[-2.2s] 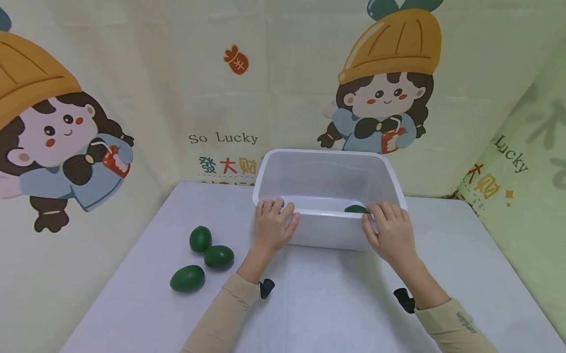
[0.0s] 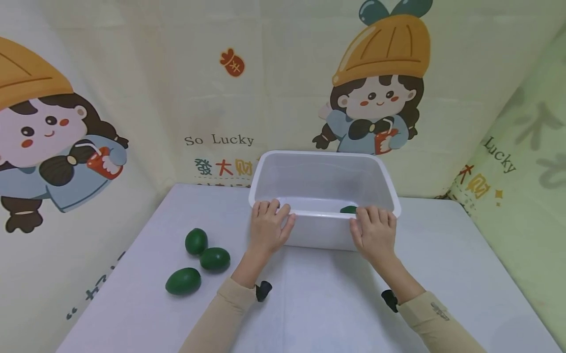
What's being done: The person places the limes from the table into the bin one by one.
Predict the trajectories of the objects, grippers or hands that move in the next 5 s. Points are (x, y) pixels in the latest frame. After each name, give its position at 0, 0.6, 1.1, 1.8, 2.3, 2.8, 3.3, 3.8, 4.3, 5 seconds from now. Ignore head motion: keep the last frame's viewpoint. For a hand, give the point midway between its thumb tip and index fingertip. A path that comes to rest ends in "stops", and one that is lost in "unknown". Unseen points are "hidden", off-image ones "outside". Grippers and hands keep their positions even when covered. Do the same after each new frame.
left hand: (290, 214) (290, 214) (282, 216) (260, 226) (239, 239) (221, 248) (208, 255) (194, 262) (192, 271) (190, 278)

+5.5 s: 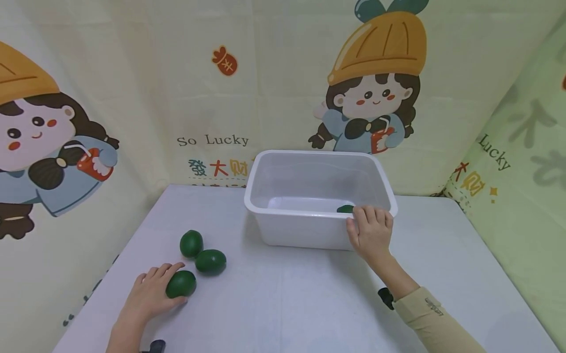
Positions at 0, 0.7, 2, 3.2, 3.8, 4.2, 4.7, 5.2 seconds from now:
green lime: (179, 284) (180, 288) (179, 287) (182, 279) (185, 274) (187, 271) (190, 262) (192, 248)
left hand: (181, 287) (175, 294) (174, 294) (178, 286) (182, 279) (184, 274) (185, 265) (187, 250)

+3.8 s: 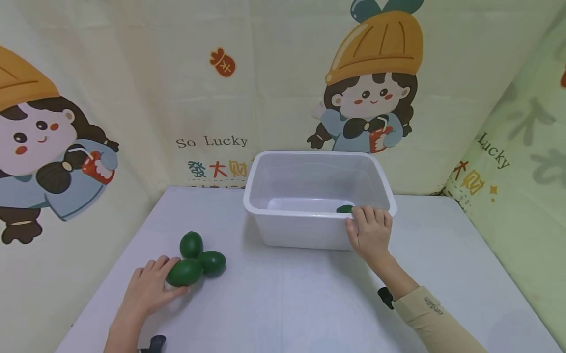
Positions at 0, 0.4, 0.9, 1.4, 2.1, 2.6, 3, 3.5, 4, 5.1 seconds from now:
green lime: (184, 273) (186, 270) (189, 261) (191, 247) (194, 239) (205, 232) (217, 224) (227, 214) (239, 208) (251, 196)
left hand: (181, 278) (183, 274) (184, 264) (186, 249) (190, 241) (199, 232) (213, 224) (222, 214) (234, 207) (247, 195)

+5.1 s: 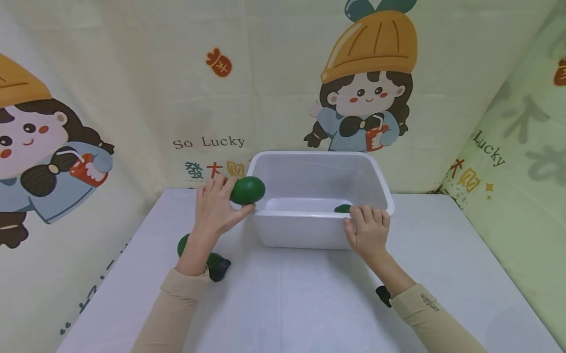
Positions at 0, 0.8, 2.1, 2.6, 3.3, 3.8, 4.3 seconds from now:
green lime: (247, 190) (256, 184) (265, 189) (327, 203) stops
left hand: (244, 193) (253, 190) (260, 193) (259, 192) (252, 197) (243, 204) (228, 213)

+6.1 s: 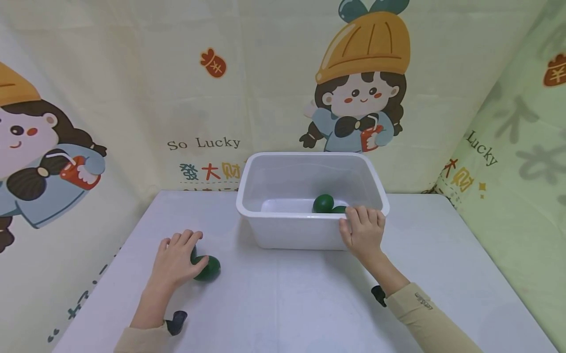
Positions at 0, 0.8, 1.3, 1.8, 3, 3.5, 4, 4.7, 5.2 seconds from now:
left hand: (200, 249) (201, 258) (201, 264) (200, 267) (198, 269) (198, 270) (201, 271) (205, 272) (207, 268)

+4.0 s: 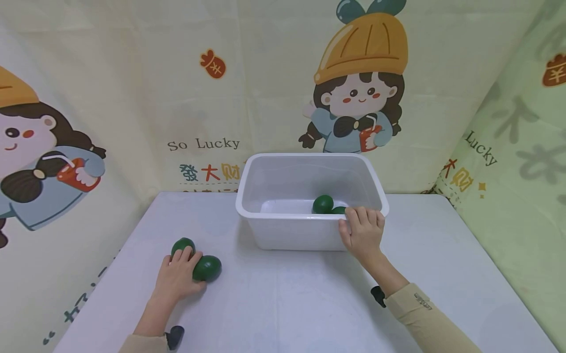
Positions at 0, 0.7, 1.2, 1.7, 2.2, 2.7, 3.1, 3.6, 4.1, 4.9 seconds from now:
green lime: (206, 269) (210, 269) (211, 265) (209, 260) (208, 254) (207, 247) (206, 241) (208, 234) (212, 225) (215, 214)
left hand: (200, 272) (204, 272) (206, 269) (204, 263) (202, 256) (201, 250) (200, 243) (202, 237) (206, 228) (209, 217)

